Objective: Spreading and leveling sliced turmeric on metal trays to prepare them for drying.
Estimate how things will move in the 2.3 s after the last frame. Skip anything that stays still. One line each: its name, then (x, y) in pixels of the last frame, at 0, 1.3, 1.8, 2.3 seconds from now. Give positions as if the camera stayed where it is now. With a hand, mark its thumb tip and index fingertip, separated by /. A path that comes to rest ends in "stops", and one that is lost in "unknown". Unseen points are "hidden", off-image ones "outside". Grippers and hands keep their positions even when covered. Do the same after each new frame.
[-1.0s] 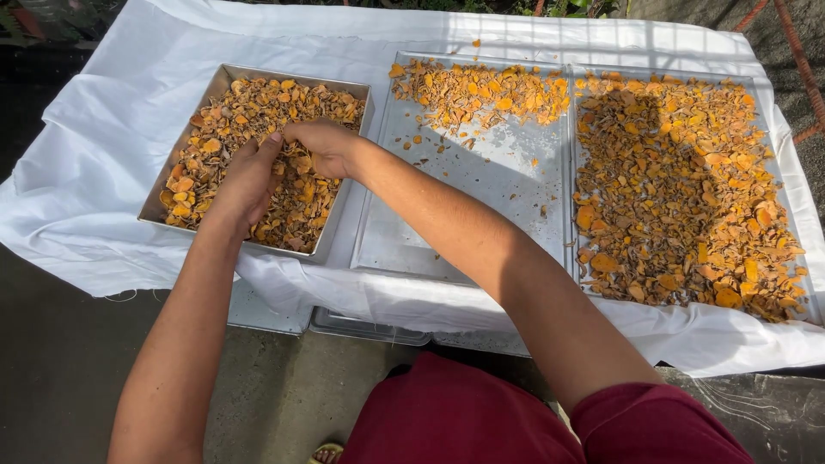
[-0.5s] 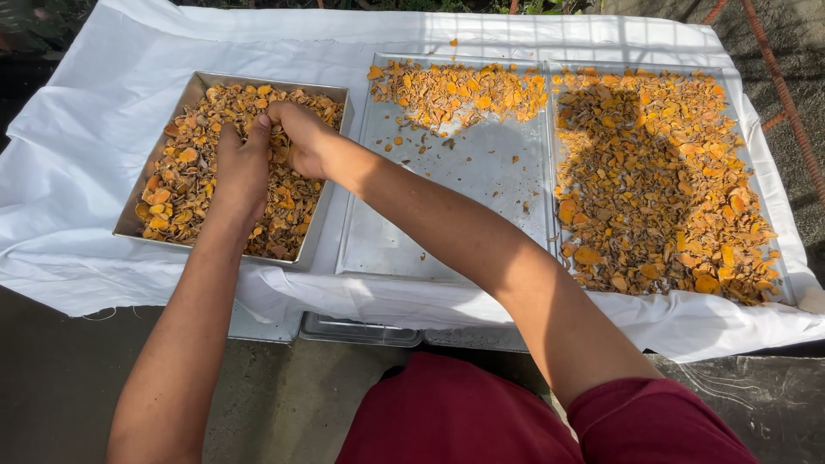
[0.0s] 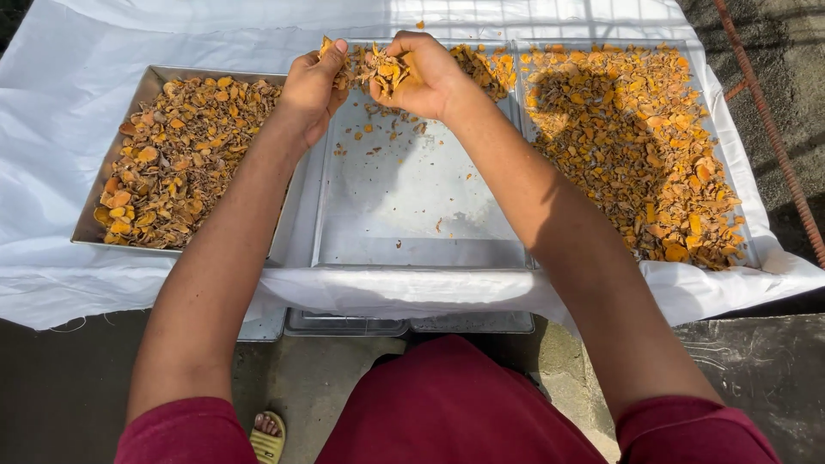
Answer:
handful of turmeric slices: (370, 67) (430, 80) (428, 80) (414, 91)
left hand: (343, 40)/(341, 61) (370, 67)/(350, 80) (369, 85)/(363, 97) (402, 85)/(398, 93)
right hand: (385, 54)/(382, 50) (496, 67)/(501, 56) (479, 81)/(513, 57) (430, 79)/(454, 51)

